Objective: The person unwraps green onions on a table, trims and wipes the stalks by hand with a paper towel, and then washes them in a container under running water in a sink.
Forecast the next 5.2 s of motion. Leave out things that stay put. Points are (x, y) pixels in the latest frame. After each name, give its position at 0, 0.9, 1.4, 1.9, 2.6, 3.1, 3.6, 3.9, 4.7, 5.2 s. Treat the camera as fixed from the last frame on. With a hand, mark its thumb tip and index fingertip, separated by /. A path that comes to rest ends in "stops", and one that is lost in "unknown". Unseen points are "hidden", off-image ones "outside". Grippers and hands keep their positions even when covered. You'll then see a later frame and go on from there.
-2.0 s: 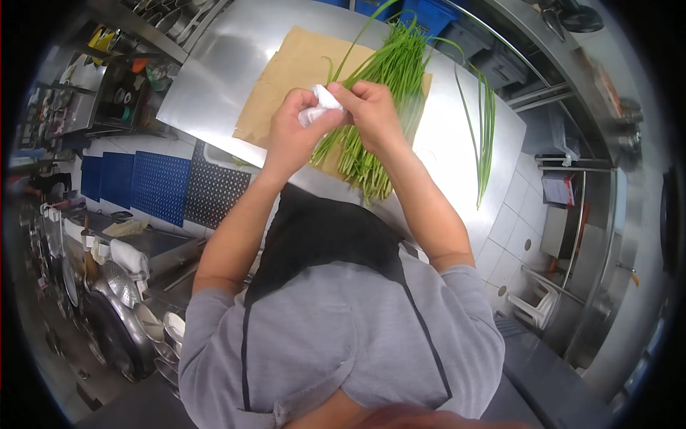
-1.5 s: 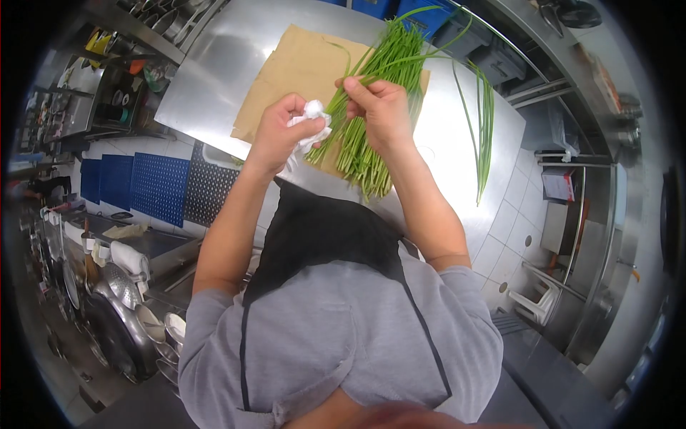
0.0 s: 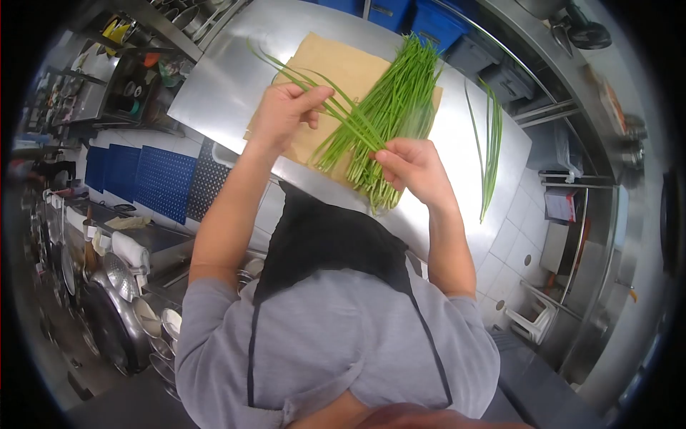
few green onion stalks: (327, 103) (380, 83) (517, 142) (496, 161) (496, 165) (498, 174) (499, 169) (505, 178) (474, 153) (458, 147)
left hand: (324, 91)/(328, 96) (178, 103)/(195, 104) (236, 105)/(244, 110) (285, 108)/(287, 118) (306, 119)/(303, 132) (319, 130)/(314, 142) (391, 164)/(383, 170) (447, 195)/(443, 197) (479, 183)/(475, 181) (473, 177)/(467, 176)
right hand: (379, 153)/(382, 167) (410, 125)/(405, 139) (516, 169)/(516, 171) (507, 198)/(500, 208) (485, 211)/(489, 215) (490, 216)/(490, 218) (483, 215)/(481, 219) (492, 216)/(490, 220) (467, 206)/(460, 209) (481, 209)/(480, 207)

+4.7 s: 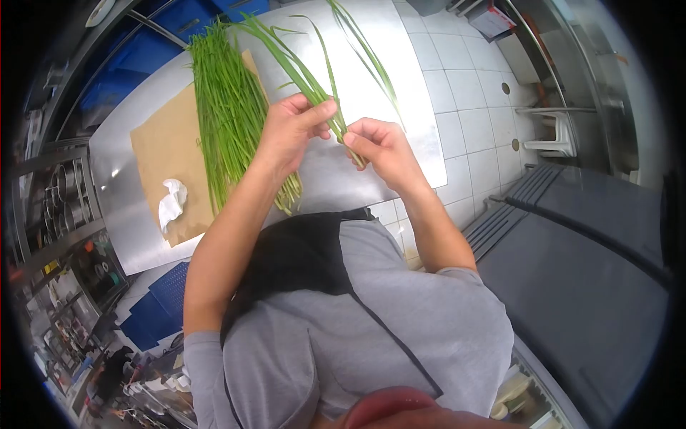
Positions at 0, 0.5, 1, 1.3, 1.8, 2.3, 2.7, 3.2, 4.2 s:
large bunch of green onions: (230, 116) (230, 116) (230, 116) (230, 116) (230, 116) (238, 129) (243, 119) (249, 111) (311, 112)
few green onion stalks: (305, 80) (292, 89) (289, 92) (277, 92) (261, 85) hidden hidden hidden hidden
few green onion stalks: (367, 54) (367, 54) (320, 71) (286, 80) (268, 81) hidden hidden hidden hidden
left hand: (334, 104)/(333, 104) (325, 103)/(325, 105) (319, 106)/(318, 110) (309, 112)/(312, 106) (273, 106)/(269, 110) (207, 158)/(199, 155) (235, 147)/(245, 145) (251, 143)/(253, 132) (251, 148)/(256, 137)
right hand: (347, 137)/(345, 144) (376, 114)/(376, 113) (343, 111)/(343, 112) (323, 121)/(320, 122) (278, 127)/(273, 133) (270, 151)/(280, 140) (242, 168)/(271, 138) (249, 165)/(271, 134) (306, 171)/(304, 136)

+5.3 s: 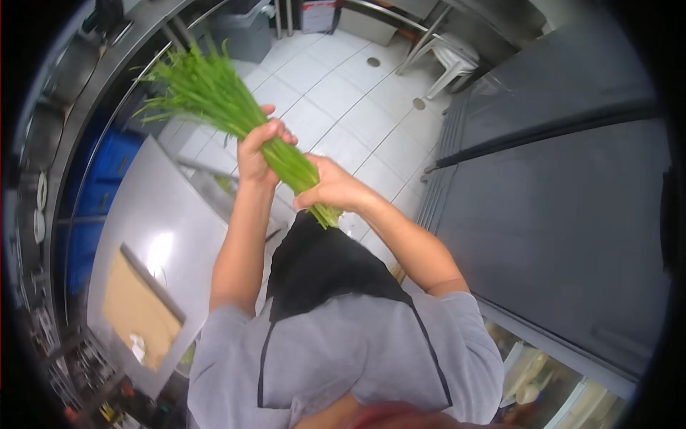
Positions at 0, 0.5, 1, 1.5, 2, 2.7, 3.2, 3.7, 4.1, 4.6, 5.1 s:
large bunch of green onions: (241, 120) outside outside outside outside outside outside stops
left hand: (273, 125)/(270, 108) outside outside outside outside outside outside stops
right hand: (298, 201)/(292, 176) (342, 48)/(334, 38) outside outside outside outside outside outside outside outside outside

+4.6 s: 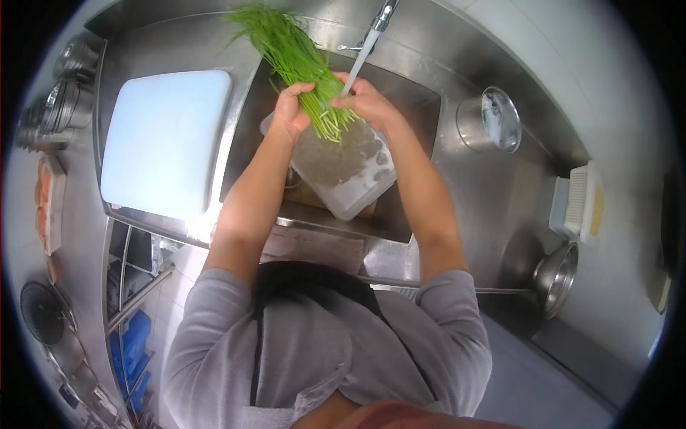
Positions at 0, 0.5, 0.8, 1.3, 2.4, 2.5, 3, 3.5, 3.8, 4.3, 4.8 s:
large bunch of green onions: (298, 70) (303, 72) (306, 71) (305, 72) (310, 67) (306, 67) (303, 74) (303, 75) (308, 74) (308, 76) (328, 70)
left hand: (312, 83)/(324, 75) (322, 87)/(327, 82) (325, 86)/(331, 82) (325, 91)/(334, 85) (327, 87)/(338, 82) (328, 89)/(338, 82) (322, 90)/(328, 85) (325, 88)/(329, 84) (322, 86)/(333, 85) (317, 88)/(333, 86) (329, 63)/(344, 66)
right hand: (335, 98)/(331, 76) (342, 87)/(346, 74) (341, 93)/(345, 80) (337, 100)/(342, 82) (342, 102)/(348, 83) (345, 101)/(348, 84) (338, 112)/(338, 92) (346, 109)/(346, 101) (332, 93)/(339, 77) (324, 108)/(338, 84) (331, 95)/(343, 72)

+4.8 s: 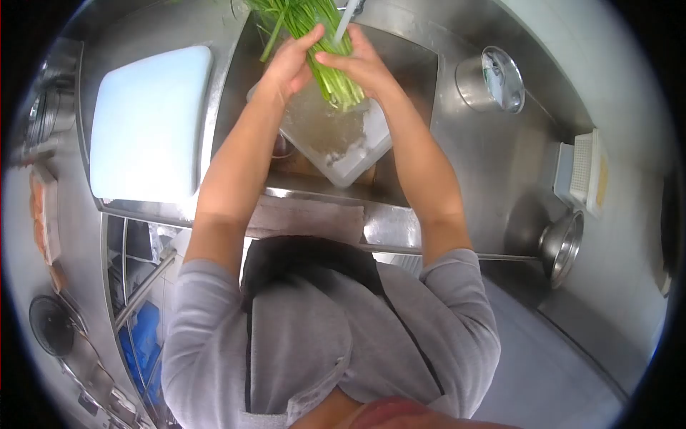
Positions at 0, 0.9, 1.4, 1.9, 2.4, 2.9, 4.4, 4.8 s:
large bunch of green onions: (313, 30) (303, 40) (326, 21) (228, 44) (219, 63) (241, 69) (286, 58) (288, 15)
left hand: (314, 23)/(331, 26) (323, 42)/(329, 41) (338, 13)/(349, 18) (241, 42)/(249, 27) (238, 74)/(244, 54) (268, 76)/(270, 65) (310, 54)/(317, 47) (316, 17)/(317, 11)
right hand: (318, 55)/(330, 32) (329, 59)/(336, 39) (320, 62)/(343, 26) (308, 60)/(315, 49) (287, 48)/(294, 47) (329, 56)/(331, 58) (324, 63)/(324, 58) (326, 30)/(328, 30)

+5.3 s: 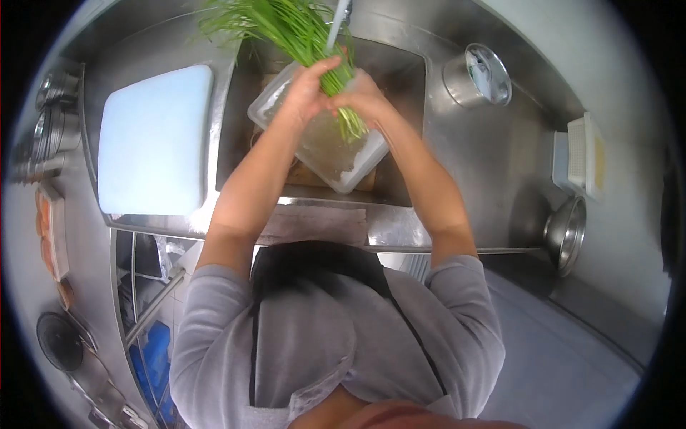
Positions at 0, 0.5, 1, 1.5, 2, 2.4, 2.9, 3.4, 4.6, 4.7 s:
large bunch of green onions: (313, 48) (397, 136) (323, 109) (291, 105) (288, 105) (323, 102) (316, 116) stops
left hand: (335, 58)/(341, 53) (372, 154)/(369, 131) (338, 113)/(338, 93) (299, 100)/(299, 89) (297, 96)/(293, 86) (334, 109)/(341, 87) (322, 100)/(332, 89) (326, 95)/(330, 88) (315, 88)/(314, 83) (313, 88)/(312, 83)
right hand: (330, 105)/(330, 79) (441, 150)/(433, 131) (335, 88)/(319, 68) (348, 60)/(350, 60) (336, 53)/(333, 51) (355, 84)/(350, 80) (338, 68)/(336, 59) (315, 69)/(317, 65) (332, 76)/(325, 73) (332, 77)/(327, 73)

